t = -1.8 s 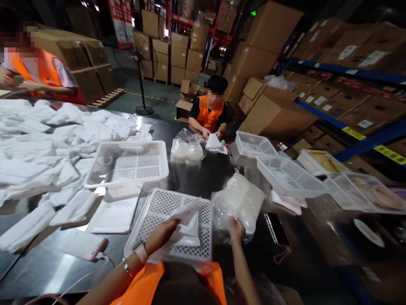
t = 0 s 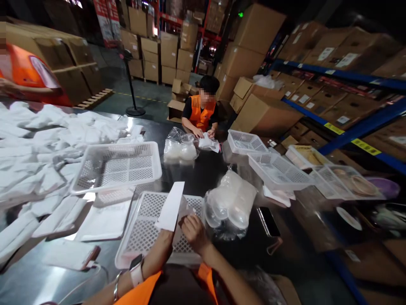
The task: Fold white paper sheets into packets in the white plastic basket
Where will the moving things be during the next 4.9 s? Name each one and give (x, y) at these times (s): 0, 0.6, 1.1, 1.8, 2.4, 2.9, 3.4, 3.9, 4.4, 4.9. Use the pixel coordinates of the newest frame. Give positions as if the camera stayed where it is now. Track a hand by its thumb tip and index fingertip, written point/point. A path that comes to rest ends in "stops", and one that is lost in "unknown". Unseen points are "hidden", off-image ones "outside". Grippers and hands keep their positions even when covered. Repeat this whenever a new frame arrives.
white paper sleeve: hidden (174, 209) (175, 213) (183, 218) (183, 219) (183, 218) (182, 222) (181, 224) (185, 211) (185, 210)
right hand: (182, 223)/(181, 227) (177, 226)/(171, 218) (173, 233)/(172, 228) (167, 239)/(165, 242) (168, 242)/(168, 243) (209, 235)/(202, 232) unknown

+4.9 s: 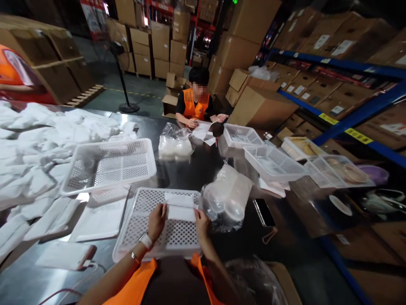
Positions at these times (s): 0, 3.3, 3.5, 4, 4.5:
white paper sleeve: hidden (166, 208) (171, 205) (167, 206) (172, 202)
round translucent plastic lid: hidden (219, 201) (186, 241) hidden hidden
left hand: (165, 205)/(164, 212) (162, 227)/(169, 225) (163, 225)/(177, 217) (169, 233)/(188, 226) (162, 226)/(169, 213)
right hand: (195, 209)/(193, 214) (219, 204)/(221, 199) (192, 239)/(187, 237) (185, 217)/(184, 220) (175, 215)/(165, 221)

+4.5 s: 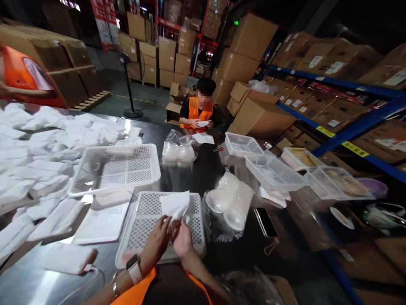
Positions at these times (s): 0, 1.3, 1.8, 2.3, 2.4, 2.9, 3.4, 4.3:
white paper sleeve: (176, 207) (181, 221) (176, 223) (180, 229) (180, 229) (179, 227) (180, 239) (186, 236)
left hand: (165, 231)/(172, 218) (164, 241)/(163, 235) (164, 241)/(159, 226) (156, 236)/(162, 224) (164, 234)/(176, 225) (166, 235)/(182, 234) (163, 249)/(183, 249) (171, 234)/(169, 242)
right hand: (178, 220)/(168, 226) (164, 244)/(163, 245) (227, 247)/(215, 243) (222, 267)/(223, 257) (206, 246)/(204, 237) (194, 237)/(184, 236) (195, 251)/(186, 246) (204, 243)/(199, 253)

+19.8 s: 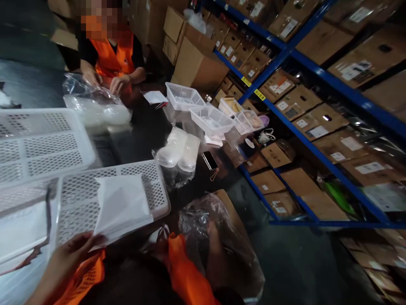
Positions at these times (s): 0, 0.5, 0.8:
left hand: (102, 236)/(96, 235) (79, 234)/(75, 227) unknown

